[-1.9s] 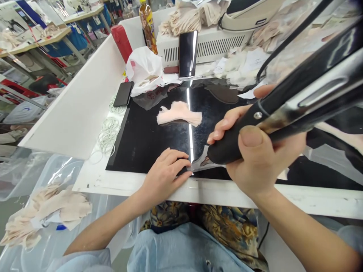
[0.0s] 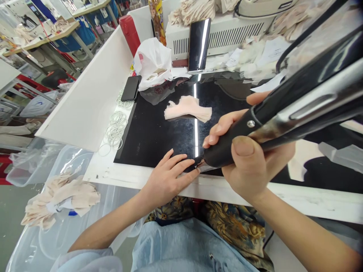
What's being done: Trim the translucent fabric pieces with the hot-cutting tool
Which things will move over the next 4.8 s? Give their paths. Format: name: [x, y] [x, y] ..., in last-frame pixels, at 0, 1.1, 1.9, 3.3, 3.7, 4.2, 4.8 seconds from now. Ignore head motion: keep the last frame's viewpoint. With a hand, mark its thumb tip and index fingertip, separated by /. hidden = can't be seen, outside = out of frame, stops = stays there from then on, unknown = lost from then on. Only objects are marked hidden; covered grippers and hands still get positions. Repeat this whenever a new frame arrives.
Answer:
black hot-cutting tool: [292, 104] [299, 108] [321, 71] [333, 104] [347, 97] outside [344, 81]
translucent fabric piece: [205, 168] [203, 164] [220, 158] [222, 155] [223, 156] [226, 156] [227, 158]
left hand: [189, 177]/[199, 171] [190, 170]/[196, 165] [205, 167]/[222, 148] [211, 170]/[226, 148] [212, 174]/[226, 148] [213, 177]/[226, 147] [216, 181]/[226, 145]
right hand: [226, 142]/[252, 105] [235, 142]/[263, 100] [253, 99]/[298, 62] [282, 120]/[325, 85] [288, 115]/[334, 78] [314, 133]/outside [280, 98]/[327, 63]

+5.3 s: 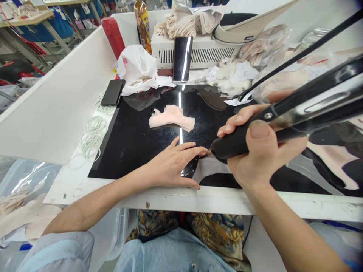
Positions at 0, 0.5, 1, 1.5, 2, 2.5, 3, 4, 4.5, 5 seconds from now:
black hot-cutting tool: [292, 112] [297, 119] [295, 135] [287, 152] [316, 126] [359, 101] outside [331, 90] [328, 103] [331, 119]
translucent fabric piece: [209, 167] [208, 169] [204, 166] [202, 165] [206, 162] [201, 158] [201, 162] [194, 161] stops
left hand: [201, 190]/[208, 154] [200, 189]/[209, 153] [200, 189]/[208, 153] [199, 187]/[209, 156] [192, 171]/[191, 169] [184, 145]/[190, 143] [210, 180]/[212, 157] [201, 183]/[206, 154] stops
right hand: [243, 125]/[275, 102] [245, 135]/[274, 109] [247, 149]/[274, 117] [246, 166]/[268, 130] [288, 130]/[326, 98] [278, 121]/[312, 95] [271, 118]/[303, 98] [247, 116]/[276, 98] [249, 124]/[277, 103] [254, 143]/[276, 114]

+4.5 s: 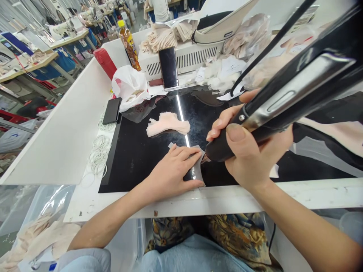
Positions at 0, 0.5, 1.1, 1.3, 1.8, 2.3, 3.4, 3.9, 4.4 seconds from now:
black hot-cutting tool: [286, 94] [290, 110] [289, 133] [289, 132] [295, 116] [290, 101] [266, 123] [260, 127] [262, 126]
translucent fabric piece: [196, 164] [197, 163] [197, 165] [197, 165] [198, 155] [201, 162] stops
left hand: [204, 185]/[206, 156] [203, 185]/[206, 157] [203, 184]/[206, 159] [203, 185]/[206, 158] [189, 163]/[195, 163] [192, 163]/[200, 161] [192, 179]/[203, 164] [192, 179]/[202, 162] [190, 178]/[201, 168]
right hand: [225, 124]/[247, 100] [230, 142]/[248, 110] [235, 162]/[255, 122] [231, 159]/[252, 124] [252, 129]/[275, 98] [246, 115]/[274, 84] [228, 141]/[249, 110] [225, 142]/[247, 109] [223, 142]/[244, 108]

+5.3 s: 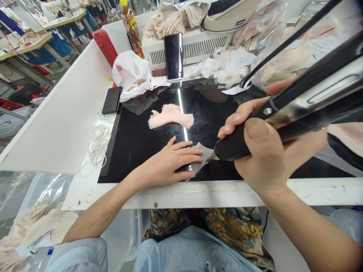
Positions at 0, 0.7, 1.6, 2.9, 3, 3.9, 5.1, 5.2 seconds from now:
black hot-cutting tool: [295, 104] [286, 115] [281, 133] outside outside outside outside outside
translucent fabric piece: [202, 155] [201, 155] [197, 159] [211, 153] [211, 153] [212, 153] [203, 156] [202, 156]
left hand: [193, 175]/[204, 164] [194, 178]/[206, 162] [197, 182]/[206, 161] [205, 178]/[211, 163] unknown
right hand: [243, 123]/[272, 91] [228, 136]/[256, 104] [222, 161]/[247, 118] [277, 110]/[312, 87] [277, 111]/[309, 89] [289, 104]/[323, 84] [308, 98]/[351, 80] [305, 97]/[350, 78]

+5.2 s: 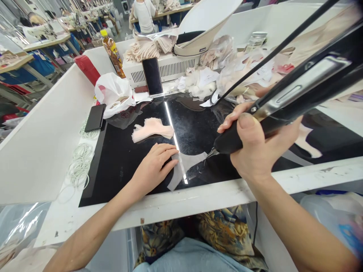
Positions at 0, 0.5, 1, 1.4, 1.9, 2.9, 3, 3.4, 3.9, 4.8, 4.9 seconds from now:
black hot-cutting tool: [292, 98] [288, 88] [284, 61] stops
translucent fabric piece: [184, 164] [182, 164] [177, 165] [155, 146] [151, 129] hidden hidden hidden hidden hidden hidden
translucent fabric piece: hidden hidden hidden hidden hidden hidden hidden [238, 146] [240, 142] [288, 120] [291, 127]
left hand: [177, 161]/[180, 153] [175, 159]/[174, 160] [175, 158]/[170, 160] [155, 139]/[153, 140] [147, 126]/[145, 122] [202, 161]/[199, 157] [218, 169]/[217, 162] [232, 170]/[233, 159] [233, 171]/[229, 163] [232, 166]/[232, 162] [230, 163]/[233, 162]
right hand: [237, 114]/[259, 100] [231, 115]/[257, 94] [187, 156]/[177, 140] [165, 143]/[167, 141] [157, 125]/[157, 128] [257, 167]/[250, 161] [257, 166]/[251, 159] [247, 160]/[239, 158] [252, 131]/[247, 136] [355, 90]/[325, 104] [361, 101]/[329, 115]

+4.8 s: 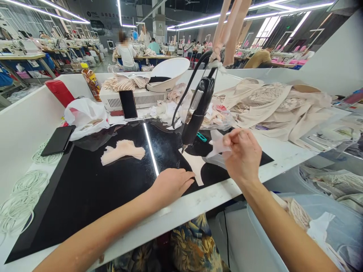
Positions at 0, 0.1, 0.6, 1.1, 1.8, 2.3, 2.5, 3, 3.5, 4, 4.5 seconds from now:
translucent fabric piece: [218, 144] [219, 149] [186, 190] [160, 185] [156, 183] [155, 200] [146, 194] [152, 177] stops
left hand: [194, 181]/[195, 178] [192, 179]/[195, 177] [185, 176]/[179, 180] [156, 176]/[153, 179] [148, 174]/[144, 176] [155, 186]/[151, 188] [148, 177]/[146, 179] [143, 177]/[147, 177] [144, 181]/[148, 180] [144, 182]/[149, 180] [144, 183]/[150, 182]
right hand: [237, 128]/[231, 135] [240, 135]/[233, 141] [192, 177]/[188, 181] [175, 182]/[174, 180] [172, 186]/[174, 187] [168, 182]/[160, 174] [159, 185]/[160, 187] [162, 183]/[159, 183] [212, 167]/[210, 163] [215, 161]/[212, 161] [219, 160]/[216, 161]

